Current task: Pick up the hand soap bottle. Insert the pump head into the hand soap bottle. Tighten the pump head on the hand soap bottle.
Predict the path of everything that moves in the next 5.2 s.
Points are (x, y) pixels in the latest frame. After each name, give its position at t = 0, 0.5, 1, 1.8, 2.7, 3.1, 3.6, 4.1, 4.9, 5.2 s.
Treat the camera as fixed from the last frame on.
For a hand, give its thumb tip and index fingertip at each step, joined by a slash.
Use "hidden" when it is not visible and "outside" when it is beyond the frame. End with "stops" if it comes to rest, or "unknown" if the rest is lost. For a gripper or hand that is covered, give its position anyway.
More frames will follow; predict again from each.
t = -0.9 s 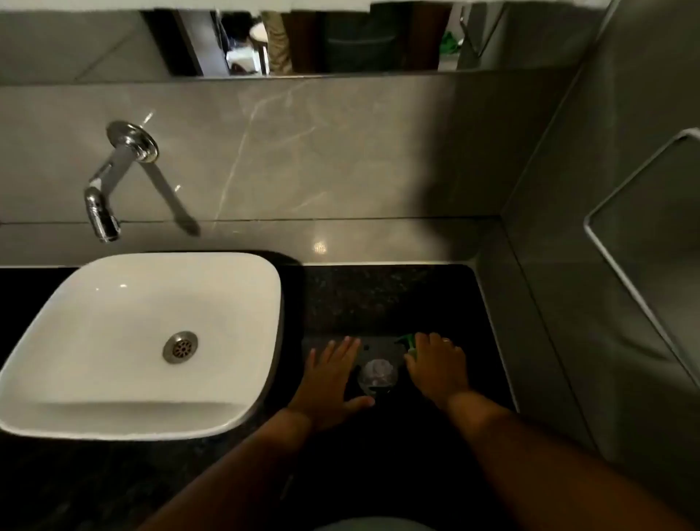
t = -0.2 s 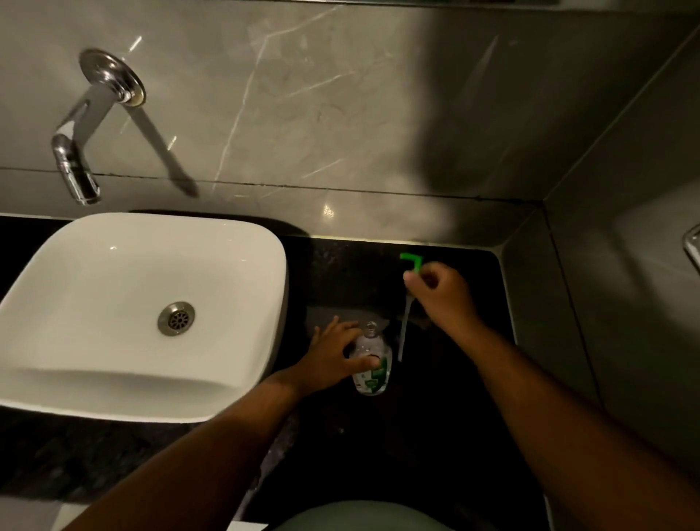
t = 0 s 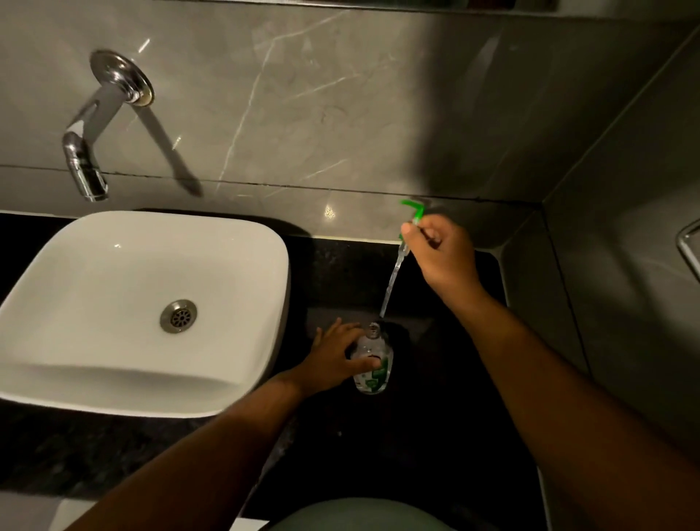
green pump head with tube: (410, 228) (375, 320) (375, 331) (377, 332) (378, 331) (380, 335) (381, 335) (383, 339) (383, 337) (375, 329)
left hand: (378, 360)/(369, 330) (379, 363)/(370, 326) (381, 367)/(369, 328) (383, 370)/(370, 330) (382, 370)/(371, 332) (382, 371)/(372, 334) (383, 371)/(375, 324) (385, 380)/(373, 344) (386, 374)/(376, 336) (381, 367)/(372, 323)
right hand: (405, 224)/(414, 242) (367, 327)/(373, 320) (372, 346)/(381, 307) (373, 348)/(384, 311) (365, 350)/(395, 302) (362, 348)/(378, 314) (372, 346)/(368, 330) (372, 357)/(391, 316) (377, 353)/(372, 324) (370, 343)/(361, 323)

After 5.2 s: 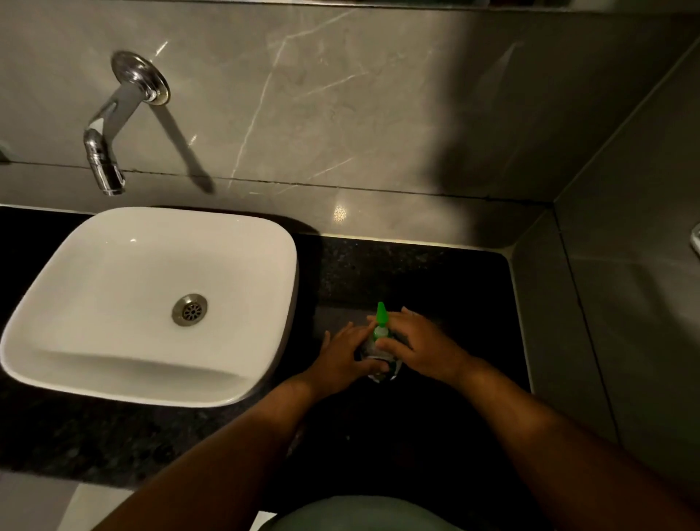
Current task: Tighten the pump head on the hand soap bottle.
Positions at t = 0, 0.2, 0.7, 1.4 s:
green pump head with tube: (381, 325) (384, 328) (386, 333) (388, 351)
left hand: (386, 364)/(378, 320) (388, 364)/(380, 329) (381, 361)/(376, 331) (393, 376)/(383, 337)
right hand: (375, 339)/(367, 319) (375, 343)/(374, 320) (375, 345)/(378, 329) (400, 353)/(380, 327)

